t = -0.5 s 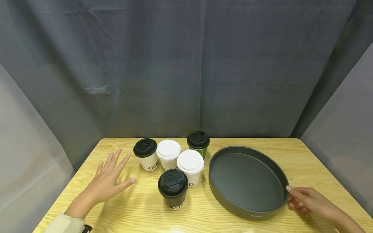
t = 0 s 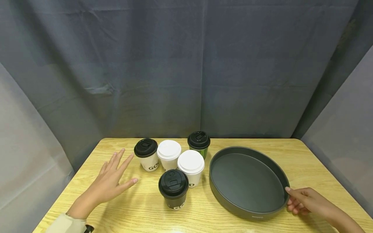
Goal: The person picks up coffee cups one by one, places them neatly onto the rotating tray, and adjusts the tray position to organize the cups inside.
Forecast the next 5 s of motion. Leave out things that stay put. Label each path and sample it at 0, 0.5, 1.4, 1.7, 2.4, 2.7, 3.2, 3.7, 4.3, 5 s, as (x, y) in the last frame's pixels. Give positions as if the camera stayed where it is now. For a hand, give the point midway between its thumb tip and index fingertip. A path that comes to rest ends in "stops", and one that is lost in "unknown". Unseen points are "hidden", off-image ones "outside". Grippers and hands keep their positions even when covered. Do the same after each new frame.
black coffee cup with black lid: (174, 189) (174, 189) (175, 189) (175, 189) (198, 186) (226, 181) (252, 185) (262, 192) (263, 191) (274, 190)
left hand: (143, 165) (159, 169) (182, 180) (182, 181) (206, 181) (230, 175) (258, 177) (269, 188) (268, 187) (250, 181)

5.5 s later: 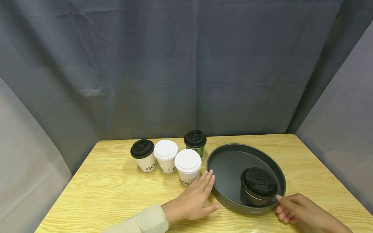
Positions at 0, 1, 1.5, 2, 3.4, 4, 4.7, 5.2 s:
left hand: (222, 188) (237, 214) (223, 196) (219, 192) (227, 197) (208, 163) (201, 158) (203, 161)
right hand: (280, 203) (287, 186) (289, 198) (275, 207) (283, 197) stops

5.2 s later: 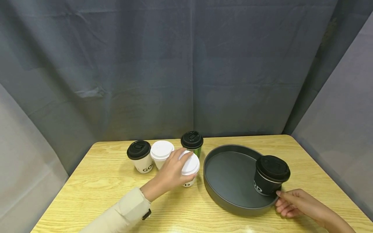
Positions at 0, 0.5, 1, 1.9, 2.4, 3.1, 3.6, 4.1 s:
white coffee cup with white lid: (187, 168) (201, 165) (224, 172) (251, 186) (254, 189) stops
left hand: (200, 161) (214, 160) (236, 169) (264, 183) (268, 185) (269, 185) (268, 186) (262, 178)

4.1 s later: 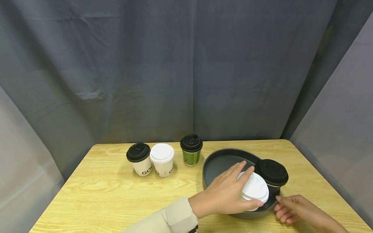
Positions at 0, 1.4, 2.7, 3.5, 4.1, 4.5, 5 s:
white coffee cup with white lid: (252, 192) (270, 180) stops
left hand: (260, 182) (218, 195) (214, 191) (221, 208) (223, 207) (216, 168) (205, 143)
right hand: (278, 203) (277, 206) (272, 212) (277, 204) unknown

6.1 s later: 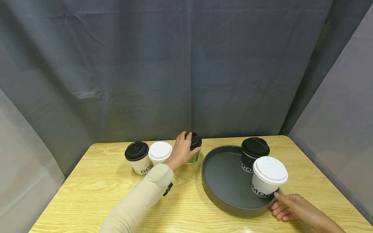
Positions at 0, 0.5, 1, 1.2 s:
green coffee cup with black lid: (191, 148) (191, 148) (196, 139) hidden
left hand: (201, 139) (201, 139) (204, 131) unknown

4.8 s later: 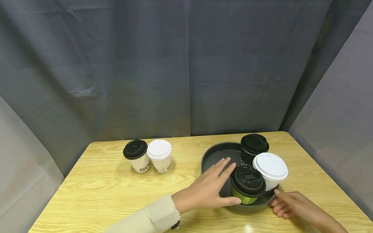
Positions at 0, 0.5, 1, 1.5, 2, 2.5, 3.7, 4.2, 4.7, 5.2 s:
right hand: (276, 197) (272, 202) (272, 202) (279, 190) (280, 189) (271, 206) (278, 196) (276, 198) stops

